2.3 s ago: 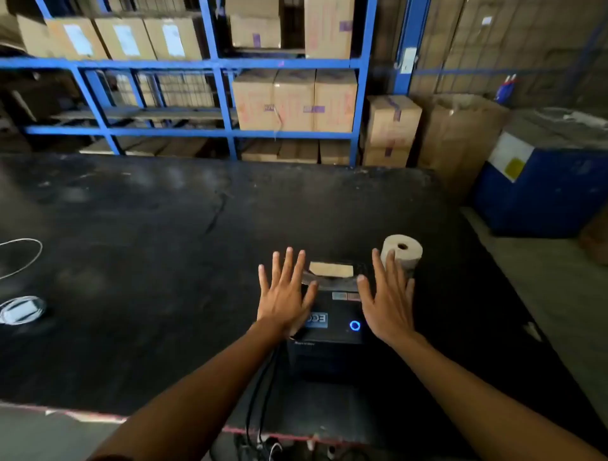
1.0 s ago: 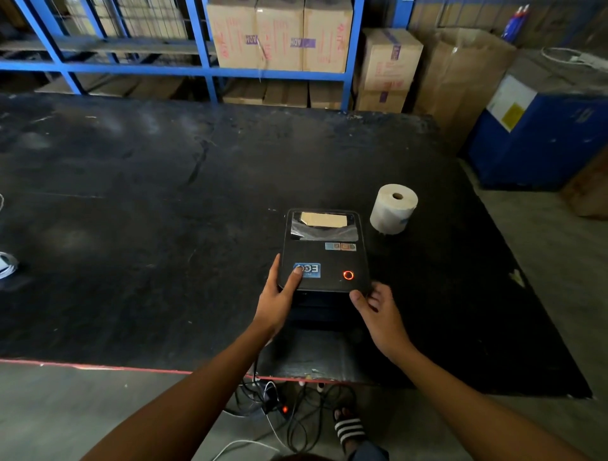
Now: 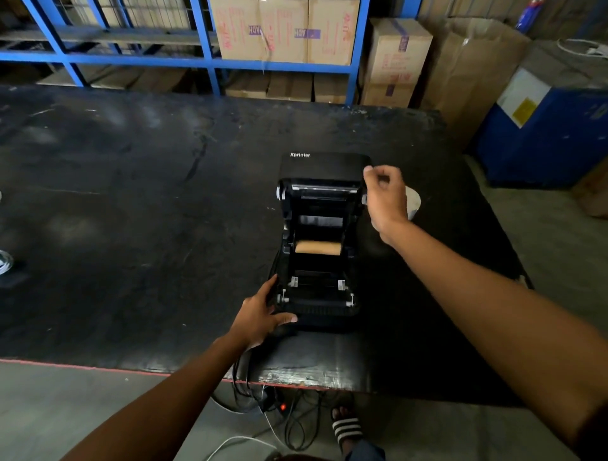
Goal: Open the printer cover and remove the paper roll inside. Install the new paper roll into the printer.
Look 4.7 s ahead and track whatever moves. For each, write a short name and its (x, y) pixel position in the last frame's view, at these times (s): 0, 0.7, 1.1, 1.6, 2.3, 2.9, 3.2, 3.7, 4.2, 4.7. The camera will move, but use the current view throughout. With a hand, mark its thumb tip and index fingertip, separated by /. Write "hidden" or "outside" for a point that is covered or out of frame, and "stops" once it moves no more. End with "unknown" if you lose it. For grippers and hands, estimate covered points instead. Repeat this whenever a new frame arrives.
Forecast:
brown cardboard core: (318, 247) (318, 247) (317, 247) (319, 221) (360, 234) (441, 241) (433, 259) (417, 263) (404, 283) (406, 305)
black spindle rod: hidden hidden hidden hidden hidden (407, 236) (401, 257) (385, 260) (441, 257) (440, 268)
black roll guide plate: hidden hidden (344, 246) (349, 221) (390, 233) (473, 243) (464, 258) (446, 266) (474, 267) (475, 277)
black roll guide plate: hidden hidden (292, 246) (291, 219) (329, 230) hidden hidden hidden hidden hidden
left hand: (292, 321)/(273, 277) (255, 296)/(271, 268) (292, 252)/(289, 232) (293, 222)/(291, 208) (332, 231)/(333, 227) (410, 310)/(396, 296) (400, 305)/(382, 294) (416, 264)/(413, 265) (414, 272)/(401, 282) (419, 297)/(396, 294)
right hand: (366, 168)/(368, 174) (365, 234)/(362, 213) (340, 255)/(344, 243) (343, 230)/(341, 217) (388, 238)/(389, 226) (470, 247)/(469, 240) (463, 262)/(459, 255) (444, 267)/(442, 261) (471, 267)/(471, 261) (474, 275)/(474, 269)

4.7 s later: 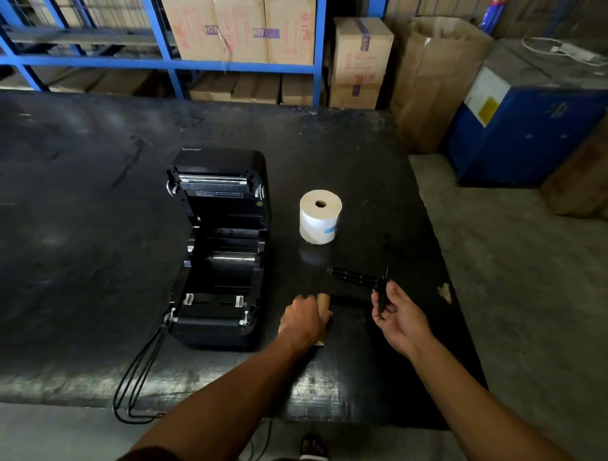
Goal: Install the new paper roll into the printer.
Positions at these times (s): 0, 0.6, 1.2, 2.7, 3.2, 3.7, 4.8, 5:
white paper roll: (320, 217) (320, 217) (320, 217) (323, 217) (332, 224) (300, 239) (253, 264) (249, 265)
black spindle rod: (357, 278) (339, 282) (353, 327) (349, 321) stops
black roll guide plate: (384, 289) (362, 293) (387, 323) hidden hidden hidden hidden hidden
blue tape strip: (330, 230) (330, 230) (330, 230) (328, 231) (338, 218) (298, 235) (234, 286) (222, 291)
left hand: (330, 310)/(311, 307) (336, 284)/(339, 289) (356, 317)/(347, 310) (343, 217)/(325, 191) (326, 208)/(318, 205) (283, 221)/(287, 217) (244, 251)/(239, 232) (238, 248)/(236, 236)
right hand: (383, 287)/(383, 280) (362, 291)/(361, 285) (379, 322)/(392, 315) (338, 244)/(332, 226) (352, 210)/(351, 205) (321, 224)/(325, 202) (263, 278)/(260, 281) (256, 293)/(256, 296)

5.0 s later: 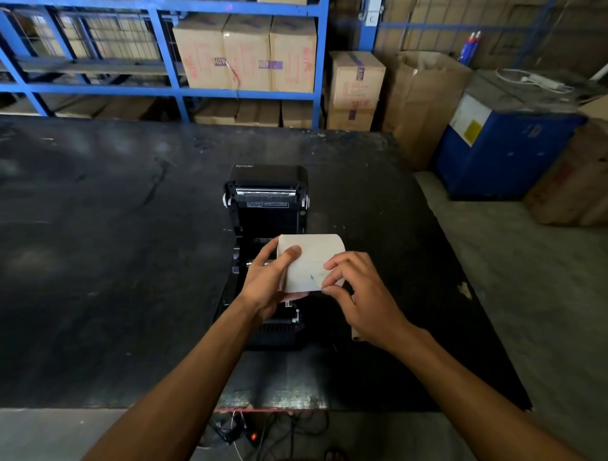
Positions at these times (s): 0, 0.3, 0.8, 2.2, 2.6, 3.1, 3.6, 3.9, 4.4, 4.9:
white paper roll: (311, 262) (299, 270) (299, 287) (288, 276) (291, 283) (292, 285) (291, 284) (287, 285) (290, 285) (296, 282)
black spindle rod: (383, 319) (383, 319) (383, 319) (353, 274) (342, 279) (333, 282) (324, 278) (319, 278) (325, 278) hidden
black roll guide plate: hidden hidden hidden hidden hidden hidden hidden hidden (368, 274) (334, 277)
blue tape strip: (313, 278) (346, 328) (368, 370) stops
left hand: (299, 249)/(290, 239) (288, 258)/(279, 249) (285, 277)/(281, 264) (264, 264)/(278, 266) (269, 266)/(280, 270) (270, 270)/(282, 272) (267, 271)/(279, 273) (262, 274)/(275, 275) (269, 274)/(280, 274) (274, 270)/(286, 273)
right hand: (327, 284)/(328, 286) (342, 332)/(345, 321) (364, 367)/(361, 355) (360, 284)/(356, 269) (347, 282)/(339, 267) (335, 281)/(332, 268) (389, 298)/(396, 282) (409, 331)/(422, 318) (372, 276)/(365, 268) (340, 285)/(336, 265)

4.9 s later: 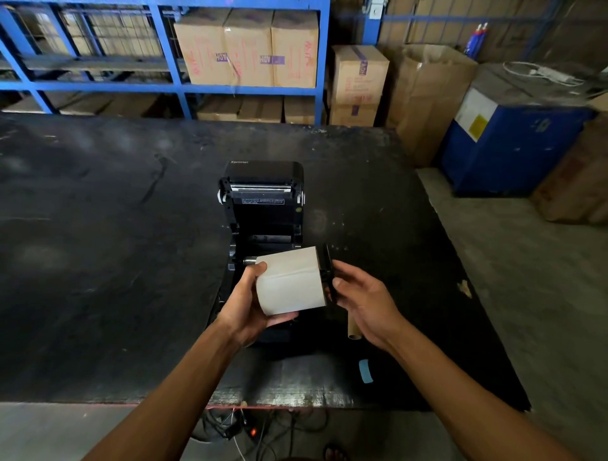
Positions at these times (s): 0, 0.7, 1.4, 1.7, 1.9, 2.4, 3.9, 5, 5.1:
white paper roll: (290, 280) (294, 285) (342, 276) (375, 272) (395, 270) (406, 277) (388, 283) (260, 255) (260, 256)
black spindle rod: hidden hidden hidden (348, 263) (373, 256) (384, 266) hidden hidden hidden
left hand: (267, 267)/(280, 271) (272, 271)/(283, 274) (332, 261)/(314, 242) (355, 240)/(362, 245) (343, 296)/(333, 293) (343, 333)/(320, 314) (380, 261)/(365, 265) (246, 269)/(237, 238) (245, 269)/(237, 239)
right hand: (333, 283)/(330, 263) (328, 290)/(326, 265) (368, 266)/(361, 270) (403, 270)/(391, 272) (428, 271)/(415, 274) (440, 279)/(425, 282) (410, 279)/(403, 279) (275, 268)/(286, 254) (274, 268)/(284, 254)

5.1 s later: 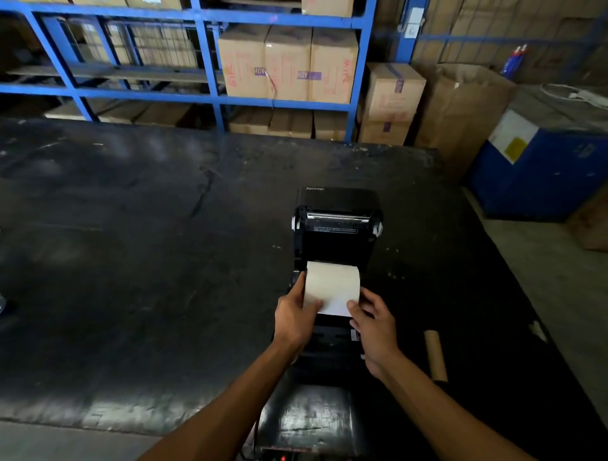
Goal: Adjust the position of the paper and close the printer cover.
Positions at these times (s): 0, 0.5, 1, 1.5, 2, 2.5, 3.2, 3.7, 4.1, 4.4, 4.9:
left hand: (319, 301)/(309, 268) (315, 297)/(303, 265) (310, 296)/(305, 274) (310, 307)/(297, 303) (311, 315)/(300, 321) (311, 319)/(303, 327) (309, 319)/(301, 321) stops
right hand: (348, 302)/(357, 286) (350, 296)/(355, 284) (349, 305)/(354, 291) (350, 305)/(353, 303) (350, 315)/(352, 319) (353, 321)/(351, 323) (349, 319)/(352, 324) (350, 322)/(353, 327) (347, 321)/(353, 327) (347, 324)/(351, 325) (349, 320)/(355, 323)

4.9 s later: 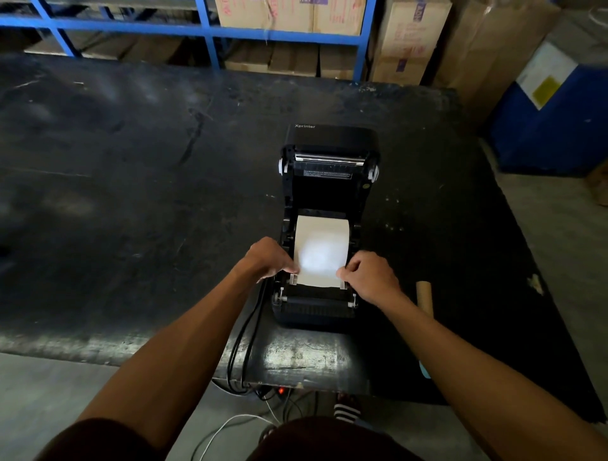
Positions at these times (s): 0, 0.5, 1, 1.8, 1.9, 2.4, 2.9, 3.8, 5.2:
black printer cover: (329, 166) (329, 166) (329, 166) (329, 166) (329, 166) (329, 166) (329, 166) (326, 171) (324, 253)
left hand: (299, 272)/(290, 271) (302, 277)/(299, 273) (303, 291)/(303, 288) (296, 314)/(300, 313) (295, 318)/(300, 317) (292, 349)/(301, 351) (278, 294)/(268, 260) (279, 296)/(277, 271) (282, 286)/(291, 290)
right hand: (339, 270)/(345, 273) (335, 291)/(332, 281) (333, 293)/(334, 294) (333, 321)/(336, 320) (333, 325)/(335, 327) (330, 359)/(326, 354) (327, 357)/(330, 356) (373, 151)/(370, 167) (356, 295)/(367, 267)

